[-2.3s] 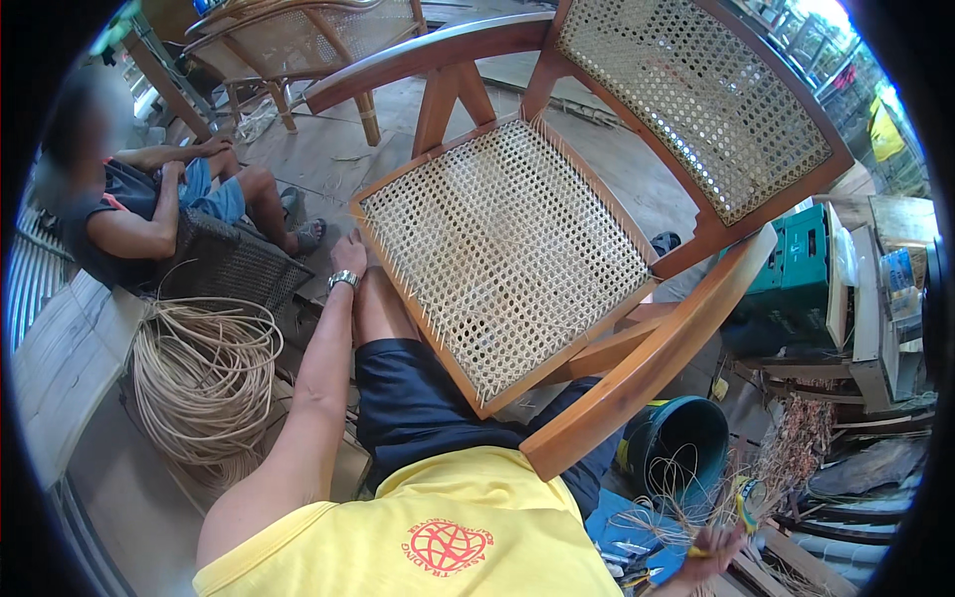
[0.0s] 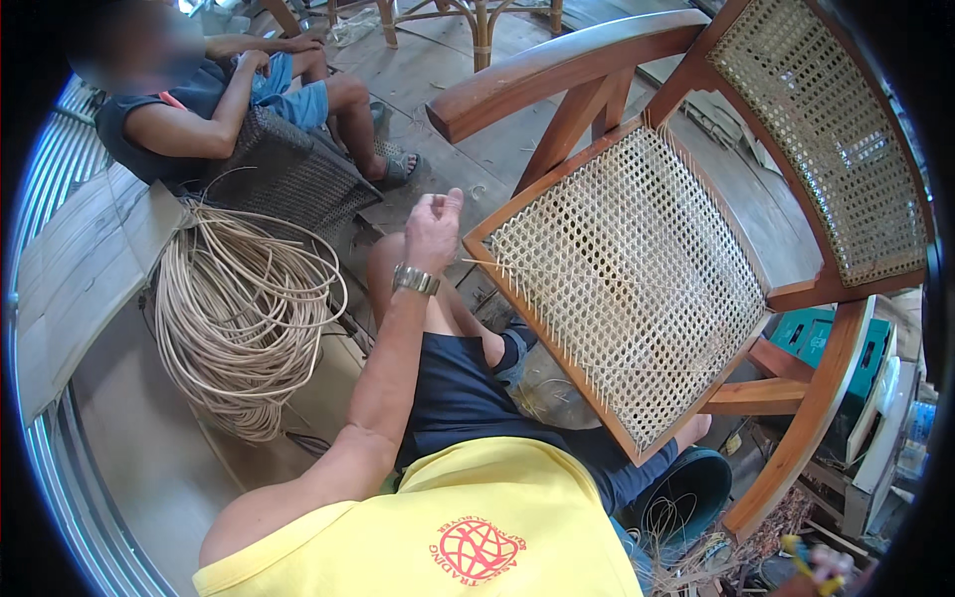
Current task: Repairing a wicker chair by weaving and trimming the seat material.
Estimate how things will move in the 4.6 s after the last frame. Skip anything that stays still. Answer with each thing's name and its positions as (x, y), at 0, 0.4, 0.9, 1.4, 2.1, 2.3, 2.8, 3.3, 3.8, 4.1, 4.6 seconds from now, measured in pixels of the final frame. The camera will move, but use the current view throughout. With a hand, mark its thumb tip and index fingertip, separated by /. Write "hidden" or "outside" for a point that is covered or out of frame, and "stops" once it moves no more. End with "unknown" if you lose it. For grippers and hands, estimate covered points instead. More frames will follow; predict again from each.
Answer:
yellow and green pruning shears: (806, 564) (585, 356) (606, 291) (649, 283) (649, 283) (649, 283) (651, 286) (631, 295) (528, 285) (533, 270) (526, 269)
small metal knife: hidden (451, 263) (449, 265) (506, 315) (483, 283) (477, 274) (461, 254) (473, 240) (457, 236) (450, 240) (449, 239)
thin cane strand: (475, 261) (491, 264) (487, 263) (490, 268) (494, 274) (490, 256) (490, 261) (503, 265) (485, 258) (488, 257) (484, 250)
left hand: (460, 198)/(450, 214) (476, 259)/(473, 265) (477, 261)/(474, 266) (499, 315)/(502, 305) (482, 286)/(478, 286) (472, 247)/(464, 250) (481, 255)/(469, 259) (491, 257)/(483, 258) (476, 251)/(468, 251) stops

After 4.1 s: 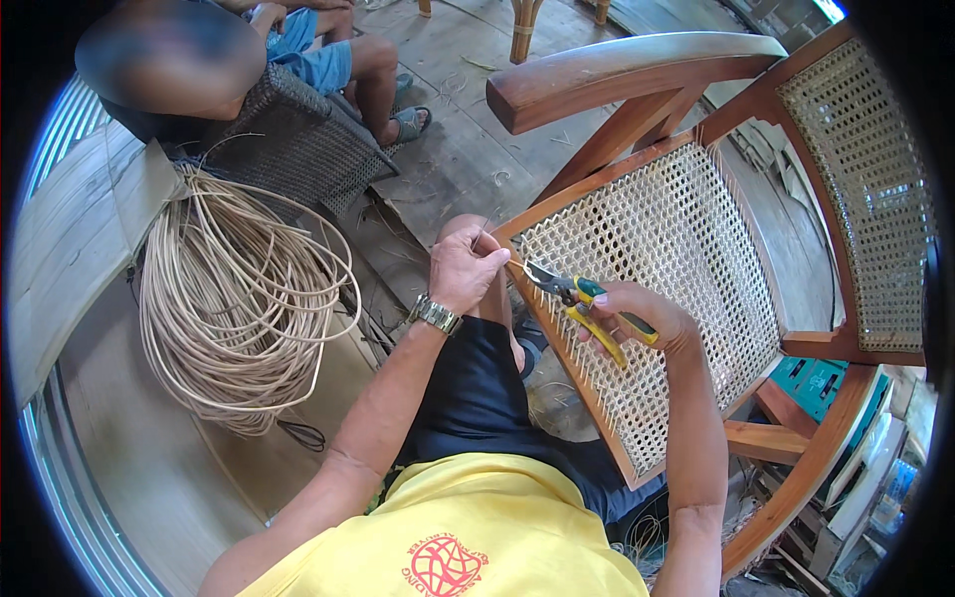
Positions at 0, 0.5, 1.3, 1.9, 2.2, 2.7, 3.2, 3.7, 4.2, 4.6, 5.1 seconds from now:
yellow and green pruning shears: (573, 294) (565, 292) (546, 314) (535, 308) (536, 306) (701, 307) stops
small metal knife: (477, 239) (476, 237) (470, 232) (471, 231) (470, 231) (501, 261) (508, 251) hidden hidden hidden (489, 245)
left hand: (503, 251)/(494, 253) (506, 248)/(495, 249) (501, 245)/(491, 247) (502, 244)/(493, 246) (499, 241)/(489, 240) (496, 263)/(499, 249) (513, 259)/(507, 253) (519, 257)/(512, 266) (520, 270)/(511, 260) (522, 268)/(515, 255) (520, 261)/(516, 252)
right hand: (599, 297)/(585, 315) (585, 293)/(567, 310) (563, 320)/(542, 333) (537, 315)/(532, 332) (537, 324)/(530, 328) (676, 317)/(710, 297) (528, 270)/(539, 249) (533, 273)/(531, 268) (538, 269)/(541, 264) (534, 265)/(536, 260) (534, 261)/(542, 261)

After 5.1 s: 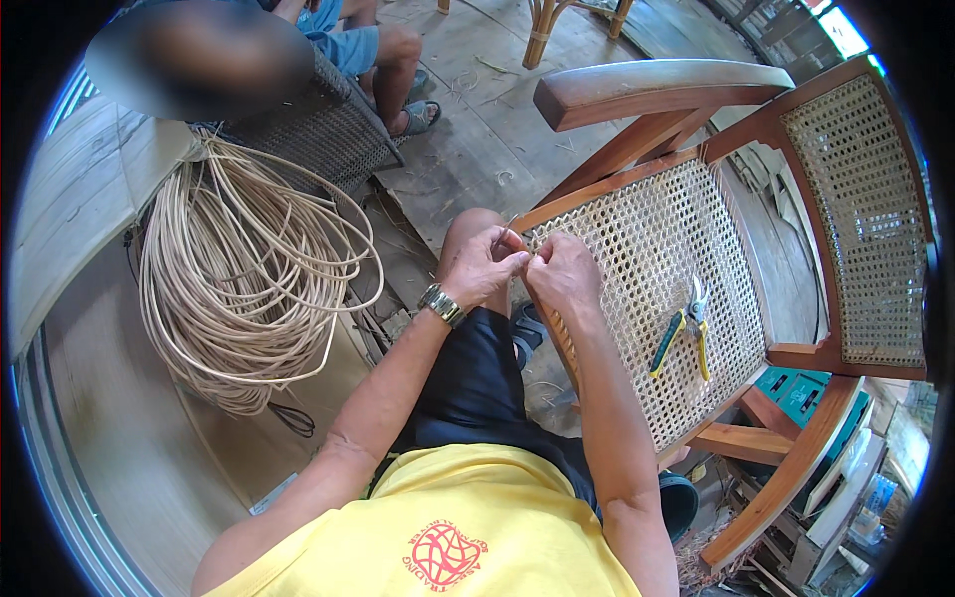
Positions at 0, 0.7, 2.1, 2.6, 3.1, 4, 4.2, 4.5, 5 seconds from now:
yellow and green pruning shears: (694, 313) (694, 313) (698, 317) (691, 324) (547, 332) (544, 316) (642, 324) (700, 296) (692, 297)
small metal knife: (498, 239) (498, 235) (522, 248) (515, 245) (501, 244) (474, 241) (494, 249) (525, 261) (522, 246)
left hand: (528, 257)/(523, 248) (523, 254)/(518, 248) (528, 260)/(526, 248) (521, 257)/(511, 253) (513, 266)/(520, 261) (499, 247)/(501, 242) (491, 242)/(489, 235) (523, 266)/(520, 255) (517, 255)/(511, 252)
right hand: (541, 258)/(548, 259) (534, 257)/(540, 253) (648, 313)/(695, 311) (669, 344)/(707, 334) (547, 380)/(538, 346) (539, 366)/(544, 310) (616, 356)/(650, 305) (663, 307)/(709, 292) (544, 264)/(540, 254)

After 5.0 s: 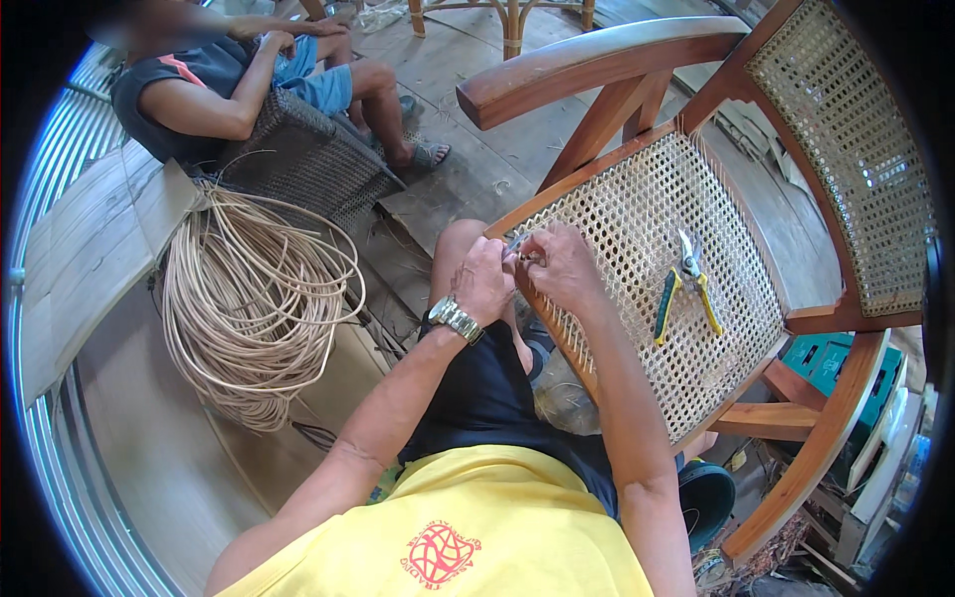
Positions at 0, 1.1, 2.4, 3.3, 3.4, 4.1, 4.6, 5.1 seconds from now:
small metal knife: (512, 248) hidden (516, 249) (478, 239) (474, 238) (503, 245) (525, 250) hidden
left hand: (508, 257)/(502, 255) (514, 264)/(508, 254) (523, 261)/(516, 253) (513, 245)/(505, 247) (505, 246)/(501, 248) (525, 252)/(514, 244) (518, 271)/(518, 254) (509, 267)/(525, 268)
right hand: (533, 262)/(529, 253) (530, 266)/(535, 260) (540, 261)/(546, 256) (530, 256)/(539, 251) (529, 256)/(540, 250) (531, 259)/(543, 257) (538, 260)/(544, 256) (568, 274)/(569, 270)

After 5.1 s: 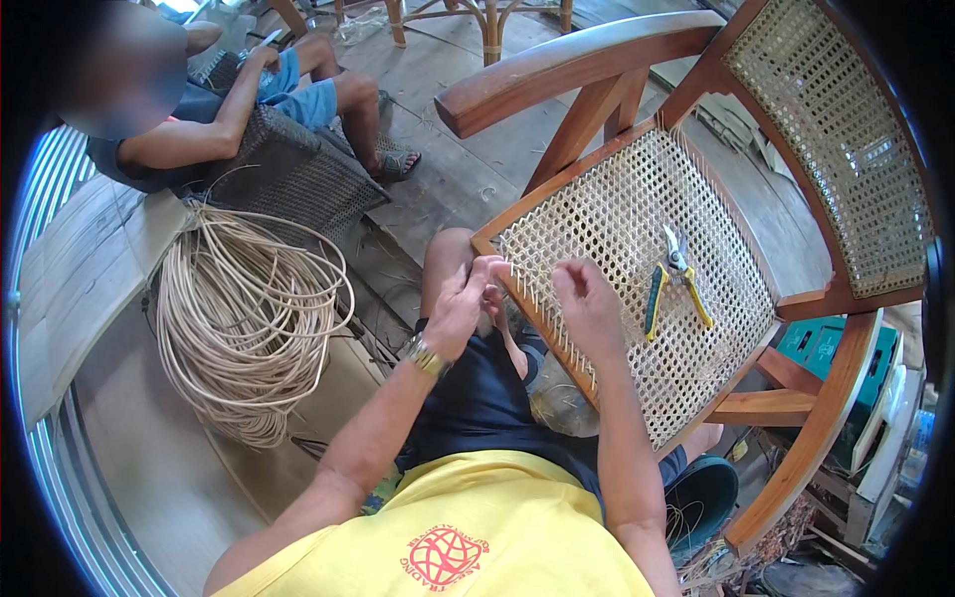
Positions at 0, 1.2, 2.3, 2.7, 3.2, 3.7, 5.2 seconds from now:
small metal knife: hidden (527, 266) (584, 289) (576, 368) (561, 357) (574, 333) hidden
left hand: (492, 272)/(508, 271) (499, 262)/(507, 224) (503, 262)/(512, 226) (506, 280)/(515, 260) (505, 256)/(506, 248) (506, 264)/(505, 253) (494, 264)/(489, 252)
right hand: (551, 275)/(552, 271) (538, 275)/(544, 275) (590, 301)/(595, 303) (583, 380)/(585, 383) (562, 374)/(562, 377) (569, 351)/(567, 351) (661, 289)/(682, 264)

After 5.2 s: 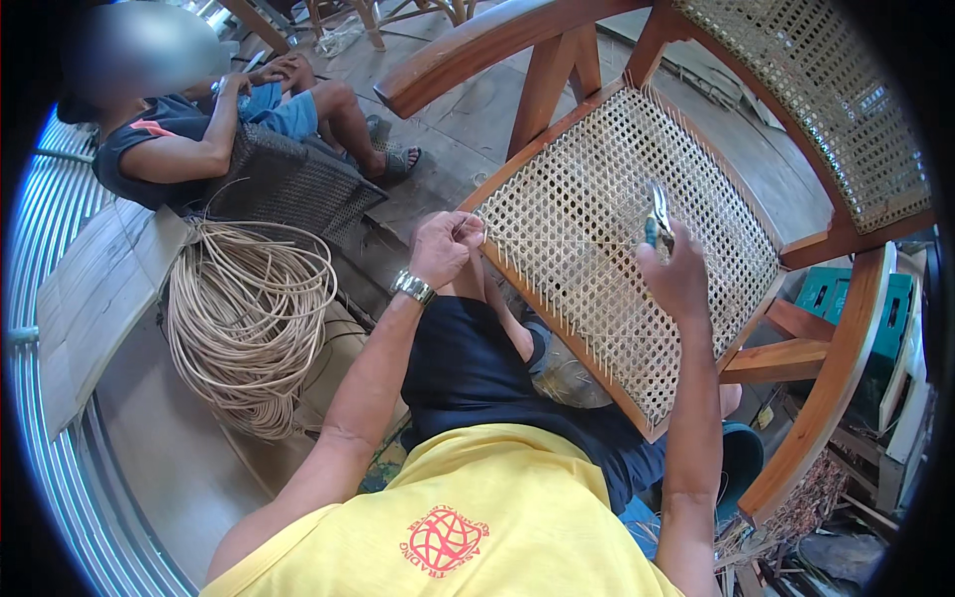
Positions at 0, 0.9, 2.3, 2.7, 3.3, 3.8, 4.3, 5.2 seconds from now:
yellow and green pruning shears: (660, 228) hidden hidden (664, 464) (639, 315) (660, 344) (658, 342) (626, 299)
small metal knife: hidden (691, 291) (715, 299) (715, 299) (715, 299) (715, 299) (685, 249) (495, 264)
left hand: (482, 238)/(477, 226) (661, 299)/(662, 280) (759, 247)/(754, 243) (708, 219)/(704, 207) (757, 270)/(755, 257) (688, 237)/(689, 215) (630, 247)/(636, 240) (484, 261)/(507, 283)
right hand: (650, 252)/(674, 225) (752, 474)/(762, 458) (776, 432)/(785, 410) (676, 488)/(687, 444) (644, 349)/(689, 311) (664, 378)/(709, 345) (666, 376)/(715, 354) (794, 338)/(818, 340)

